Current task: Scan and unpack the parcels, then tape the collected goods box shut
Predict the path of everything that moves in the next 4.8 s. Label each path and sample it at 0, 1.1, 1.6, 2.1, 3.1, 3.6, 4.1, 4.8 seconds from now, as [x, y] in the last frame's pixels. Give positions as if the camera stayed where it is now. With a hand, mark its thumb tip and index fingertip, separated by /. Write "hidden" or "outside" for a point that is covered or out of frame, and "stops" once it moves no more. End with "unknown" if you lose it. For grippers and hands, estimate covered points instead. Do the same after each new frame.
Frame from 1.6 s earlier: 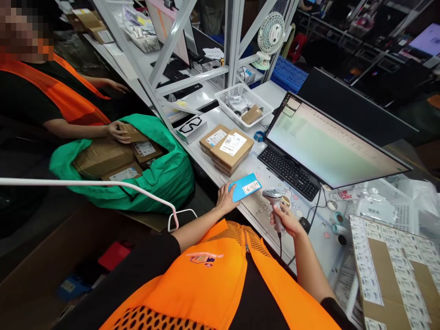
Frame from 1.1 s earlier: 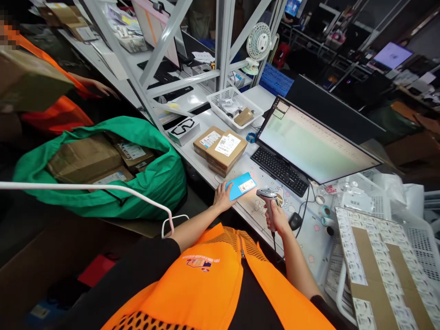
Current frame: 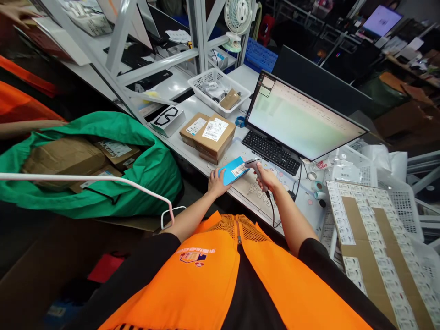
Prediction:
gray barcode scanner: [254, 168] [229, 130] [214, 123] [196, 118] [198, 116] [206, 124] [222, 153] [243, 189]
left hand: [229, 185]/[224, 169] [229, 185]/[225, 169] [229, 186]/[225, 169] [230, 186]/[225, 170] [228, 186]/[224, 170] [226, 185]/[223, 170] [251, 189]/[250, 184] [245, 187]/[246, 189]
right hand: [257, 161]/[254, 174] [231, 119]/[231, 137] [214, 111]/[214, 131] [195, 108]/[198, 125] [196, 108]/[199, 124] [205, 119]/[210, 135] unknown

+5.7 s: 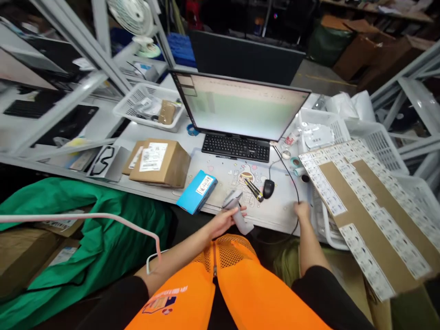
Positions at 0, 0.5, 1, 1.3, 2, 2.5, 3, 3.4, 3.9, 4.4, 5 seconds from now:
gray barcode scanner: [236, 209] [234, 213] [231, 216] [231, 217] [228, 216] [228, 217] [228, 218] [228, 218] [228, 217] [226, 201] [223, 186]
left hand: [239, 208]/[243, 208] [237, 209]/[239, 210] [232, 212]/[236, 213] [232, 213]/[237, 214] [229, 212]/[233, 214] [230, 213]/[233, 214] [230, 214]/[233, 215] [230, 214]/[233, 215] [230, 214]/[233, 215] [232, 204]/[233, 205] [208, 205]/[211, 202]
right hand: [294, 200]/[294, 201] [263, 184]/[273, 179] [268, 187]/[275, 180] [268, 186]/[275, 179] [270, 189]/[276, 182] [270, 189]/[275, 183] [270, 189]/[274, 184] [270, 189]/[274, 184] [270, 188]/[278, 182] [227, 213]/[230, 200] [223, 194]/[228, 197]

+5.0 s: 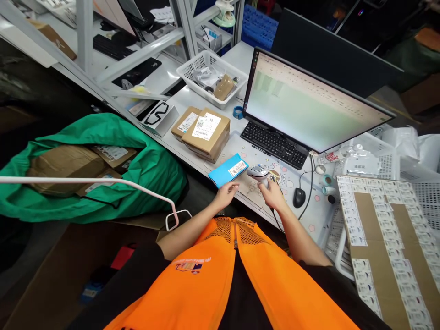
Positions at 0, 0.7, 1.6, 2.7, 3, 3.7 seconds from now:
blue product box: [228, 171] [232, 172] [234, 183] [230, 184] stops
gray barcode scanner: [261, 176] [274, 176] [277, 187] [280, 189] [275, 189] [266, 186]
left hand: [239, 186]/[240, 186] [220, 178]/[216, 173] [219, 198]/[222, 179] [214, 200]/[218, 181] stops
right hand: [259, 183]/[261, 187] [270, 183]/[272, 188] [274, 196]/[279, 199] [276, 199]/[282, 201] [276, 198]/[279, 200] [267, 196]/[272, 196]

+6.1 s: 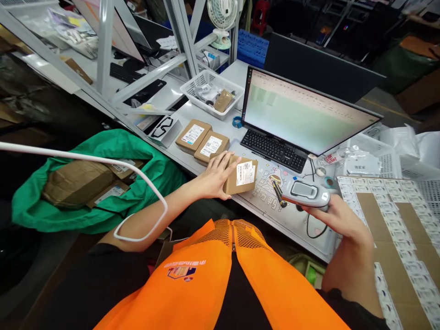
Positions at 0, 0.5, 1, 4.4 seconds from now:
gray barcode scanner: [307, 193] [265, 174] [269, 175] [198, 123]
large brown parcel with overlapping white labels: [241, 176] [239, 176] [240, 177] [207, 142]
left hand: [229, 197]/[241, 157] [231, 199]/[243, 160] [231, 199]/[241, 160] [187, 143]/[179, 142]
right hand: [301, 204]/[295, 195] [265, 184]/[262, 179] [266, 185]/[265, 184] [196, 132]/[204, 135]

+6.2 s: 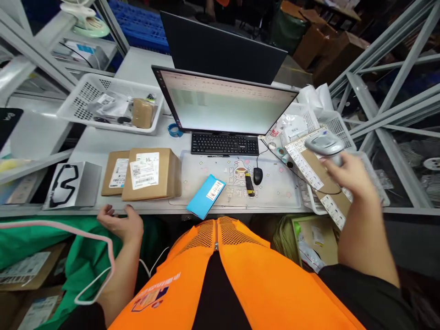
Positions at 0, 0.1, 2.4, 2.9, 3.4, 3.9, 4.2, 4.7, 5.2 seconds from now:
gray barcode scanner: [326, 147] [295, 164] hidden hidden [238, 183] stops
left hand: [132, 210]/[114, 208] [142, 211]/[128, 208] unknown
right hand: [318, 160]/[322, 164] [293, 174]/[295, 173] unknown

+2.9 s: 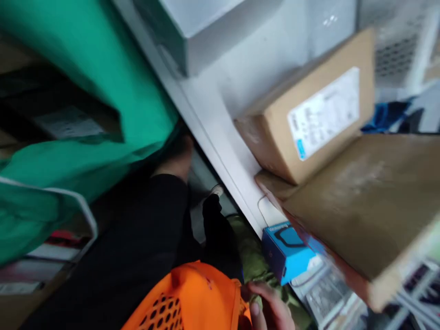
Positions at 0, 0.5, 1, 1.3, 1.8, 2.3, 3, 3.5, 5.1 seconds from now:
gray barcode scanner: hidden [319, 247] [319, 247] [319, 247] [319, 247] [319, 247] [319, 247] [319, 247] outside
right hand: [252, 299]/[247, 286] [333, 324]/[322, 308] [298, 259]/[293, 252] [293, 250]/[289, 245] [294, 252]/[289, 246] [293, 253]/[287, 247] [304, 258]/[299, 259] [306, 263]/[301, 265] outside/[380, 321]

